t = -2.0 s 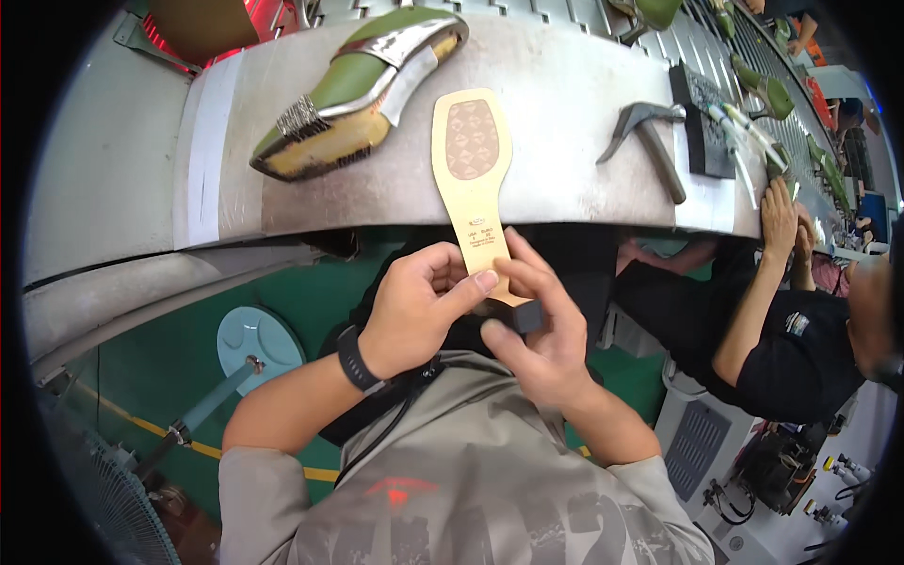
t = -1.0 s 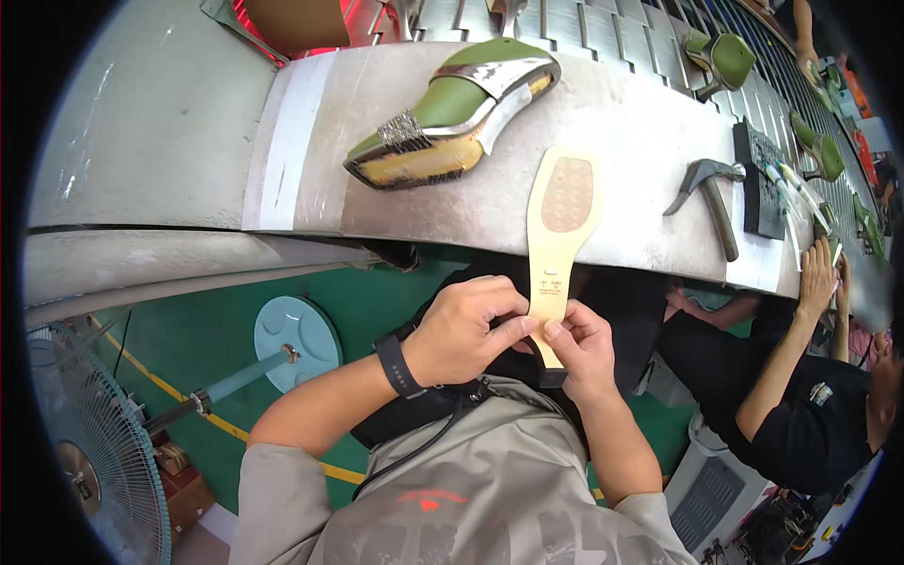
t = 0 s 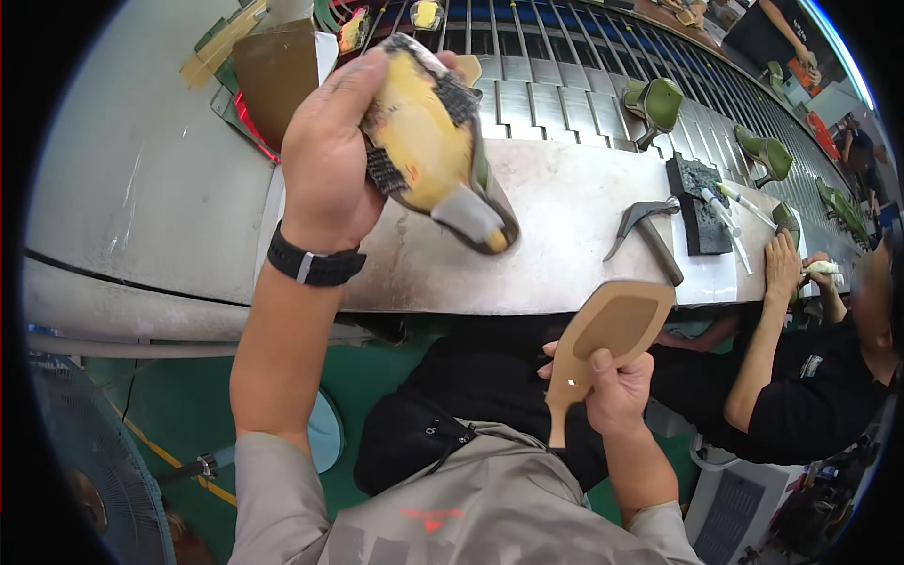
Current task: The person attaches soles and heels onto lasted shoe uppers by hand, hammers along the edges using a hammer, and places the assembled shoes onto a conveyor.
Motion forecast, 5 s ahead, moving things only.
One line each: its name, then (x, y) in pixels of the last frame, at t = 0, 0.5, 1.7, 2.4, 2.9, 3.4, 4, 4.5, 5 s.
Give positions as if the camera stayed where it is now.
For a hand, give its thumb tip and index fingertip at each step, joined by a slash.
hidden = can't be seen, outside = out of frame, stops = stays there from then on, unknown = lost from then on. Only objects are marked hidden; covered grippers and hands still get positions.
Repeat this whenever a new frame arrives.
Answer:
tan sole with metallic high heel: (593, 346) (545, 318) (584, 304) (621, 258) (586, 311) (468, 362) (465, 297) (492, 288) (495, 286)
metallic shoe upper on green last: (435, 141) (524, 227) (535, 267) (558, 266) (537, 264) (492, 294) (489, 227) (503, 223) (504, 219)
left hand: (361, 52)/(420, 43) (510, 221)/(567, 177) (588, 308)/(607, 194) (592, 168)/(613, 131) (549, 266)/(577, 197) (443, 282)/(438, 263) (427, 288)/(422, 248) (462, 280)/(475, 252) (486, 268)/(479, 256)
right hand: (597, 340)/(571, 336) (541, 336)/(516, 360) (584, 335)/(544, 327) (639, 232)/(588, 244) (613, 319)/(572, 331) (478, 387)/(495, 395) (496, 301)/(512, 293) (521, 282)/(532, 272) (516, 281)/(531, 271)

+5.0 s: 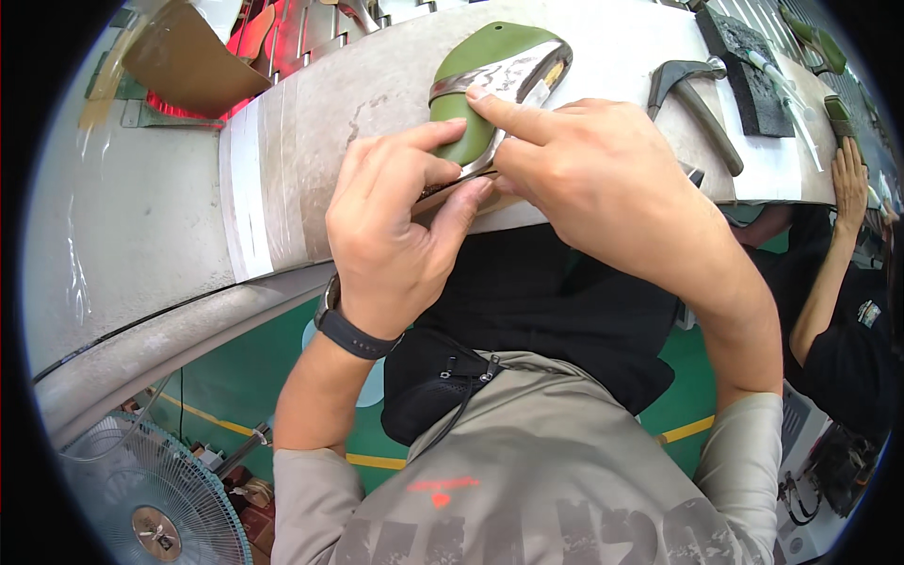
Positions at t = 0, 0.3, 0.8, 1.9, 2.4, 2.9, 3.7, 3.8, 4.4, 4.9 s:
tan sole with metallic high heel: (487, 195) (518, 189) (471, 178) (449, 137) (512, 157) (527, 122) (533, 127) (531, 133) (550, 148) (521, 113)
metallic shoe upper on green last: (487, 99) (481, 133) (432, 189) (417, 149) (463, 147) (474, 142) (482, 160) (480, 161) (500, 164) (485, 151)
left hand: (469, 172)/(453, 159) (579, 45)/(554, 3) (415, 54)/(463, 63) (416, 3)/(445, 14) outside/(499, 5) outside/(508, 14) outside/(481, 13) outside/(488, 7) outside/(498, 17) outside/(471, 5)
right hand: (520, 181)/(538, 166) (651, 122)/(626, 80) (509, 173)/(472, 137) (478, 33)/(464, 19) (465, 38)/(490, 16) (480, 68)/(511, 56) (509, 113)/(508, 76) (511, 115)/(509, 74) (505, 104)/(518, 103) (523, 112)/(529, 111)

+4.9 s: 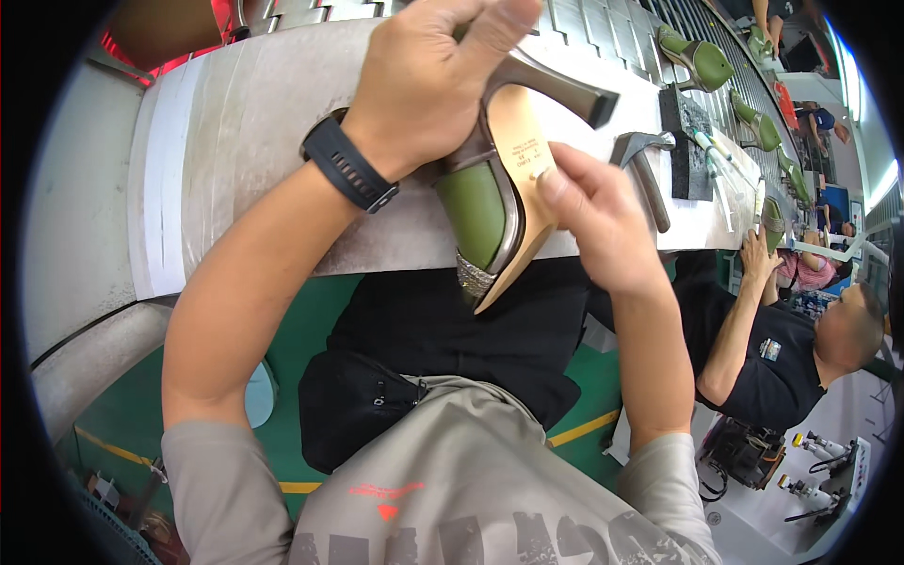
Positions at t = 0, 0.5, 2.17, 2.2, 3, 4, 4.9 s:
tan sole with metallic high heel: (525, 162) (457, 230) (484, 234) (491, 235) (557, 171) (539, 174) (528, 183)
metallic shoe upper on green last: (477, 191) (467, 173) (484, 150) (494, 146) (533, 146) (511, 147) (508, 134)
cobbler's hammer: (640, 165) (640, 165) (640, 165) (640, 165) (693, 179) (642, 179) (676, 132)
left hand: (526, 3)/(508, 34) (450, 259)/(435, 146) (494, 249)/(499, 145) (498, 252)/(498, 142) (534, 187)/(563, 75) (566, 129)/(514, 87) (573, 139)/(516, 86)
right hand: (536, 165)/(513, 154) (485, 238)/(506, 144) (514, 209)/(508, 119) (516, 209)/(504, 118) (652, 160)/(649, 134) (624, 166)/(599, 142) (637, 128)/(612, 107)

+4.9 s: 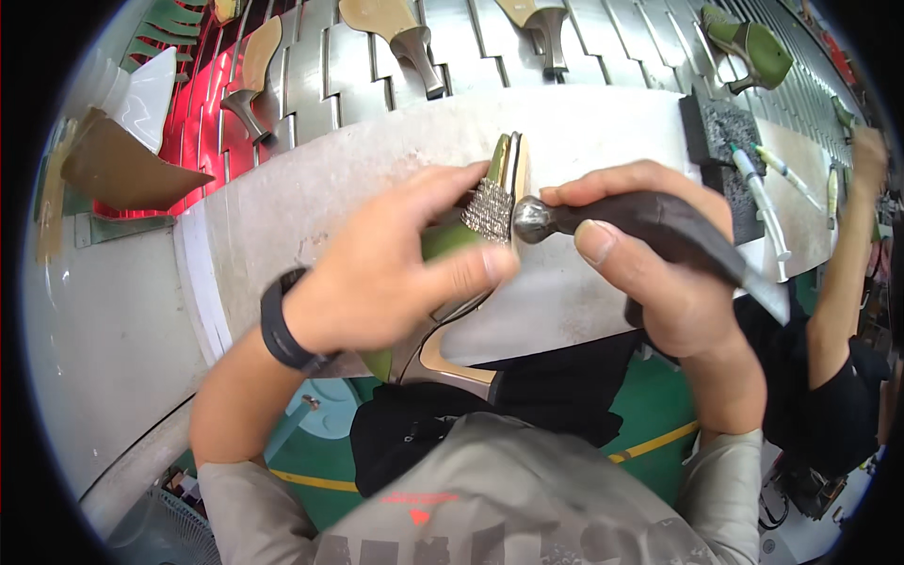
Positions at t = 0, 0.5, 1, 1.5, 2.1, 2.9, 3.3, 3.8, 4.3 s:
tan sole with metallic high heel: (473, 314) (507, 297) (511, 299) (511, 305) (493, 289) (477, 303) (485, 301) (483, 302) (476, 299)
metallic shoe upper on green last: (449, 261) (485, 264) (494, 262) (503, 255) (467, 262) (453, 270) (461, 272) (463, 270) (457, 263)
cobbler's hammer: (650, 233) (627, 201) (627, 250) (574, 352) (497, 420) (482, 414) (464, 431) (477, 422) (512, 418)
left hand: (509, 266)/(472, 174) (504, 311)/(489, 159) (508, 305)/(492, 162) (508, 304)/(492, 171) (459, 333)/(464, 200) (441, 336)/(430, 229) (447, 335)/(435, 228) (447, 334)/(440, 225) (448, 333)/(437, 217)
right hand: (586, 242)/(564, 203) (569, 224)/(562, 191) (578, 266)/(575, 215) (549, 340)/(546, 285) (470, 384)/(472, 350) (470, 371)/(470, 351) (467, 366)/(468, 356) (473, 372)/(471, 359) (478, 375)/(472, 348)

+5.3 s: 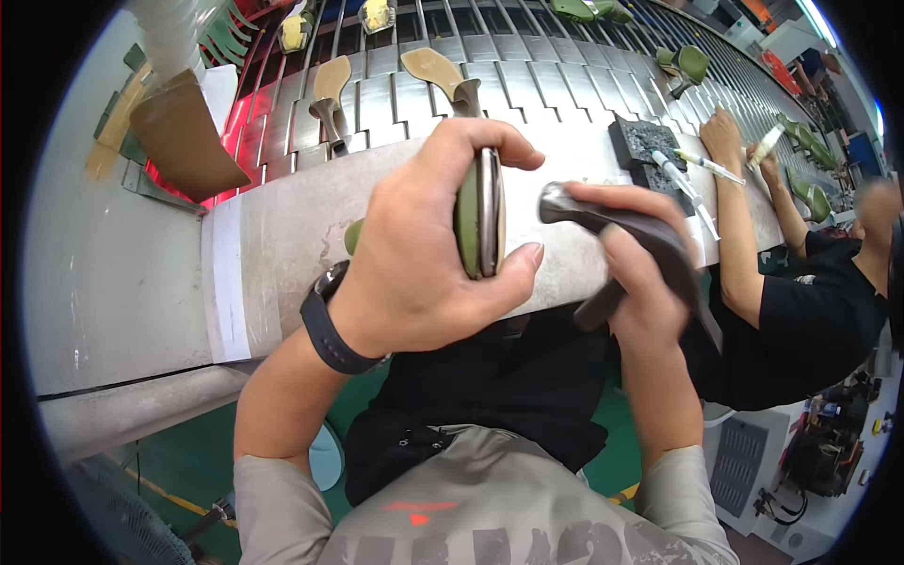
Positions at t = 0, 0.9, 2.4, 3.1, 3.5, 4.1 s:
tan sole with metallic high heel: (499, 219) (458, 293) (452, 266) (478, 287) (453, 252) (461, 253)
metallic shoe upper on green last: (469, 219) (396, 294) (401, 273) (409, 282) (407, 270) (408, 264)
cobbler's hammer: (636, 247) (572, 377) (549, 272) (488, 226) (509, 213) (564, 270)
left hand: (520, 245)/(517, 143) (499, 365)/(421, 311) (459, 332)/(450, 318) (470, 344)/(464, 332) (463, 323)/(453, 315) (482, 326)/(456, 302)
right hand: (609, 224)/(601, 196) (516, 390)/(508, 352) (487, 272)/(500, 264) (427, 217)/(442, 205) (468, 156)/(459, 182) (563, 217)/(532, 225)

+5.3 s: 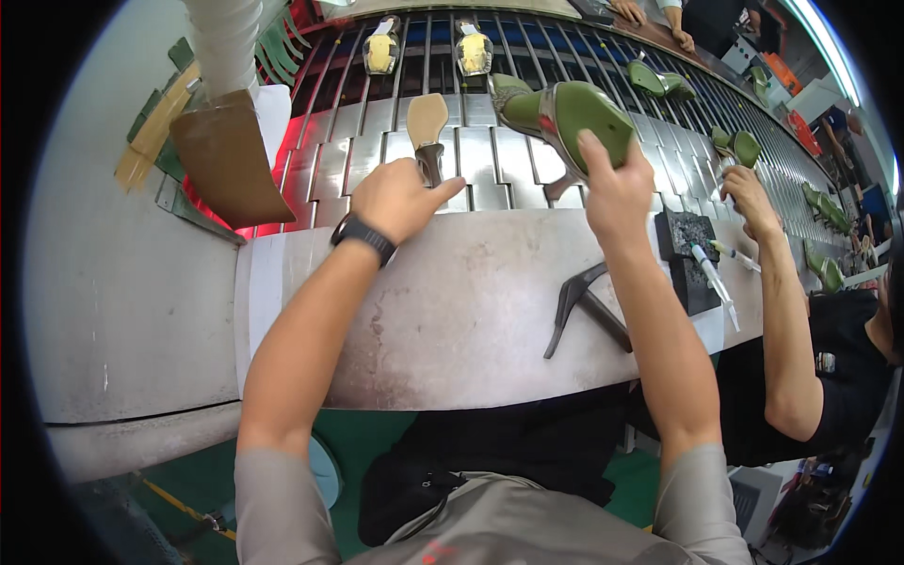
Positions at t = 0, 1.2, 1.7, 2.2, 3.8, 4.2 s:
metallic shoe upper on green last: (568, 120) (554, 140) stops
tan sole with metallic high heel: (427, 137) (471, 214) (506, 252) (504, 280) (495, 466) (482, 488)
metallic shoe upper on green last: (381, 48) (379, 49) (338, 260) (363, 316) (406, 562) outside
left hand: (458, 185)/(416, 188) (392, 73)/(352, 52) (335, 305)/(281, 249) (342, 363)/(313, 337) (445, 463)/(480, 361) (473, 560)/(501, 402)
right hand: (586, 130)/(590, 122) (471, 289)/(467, 253) (519, 323)/(523, 286) (534, 274)/(538, 314) (500, 479)/(473, 482) (498, 487)/(468, 481)

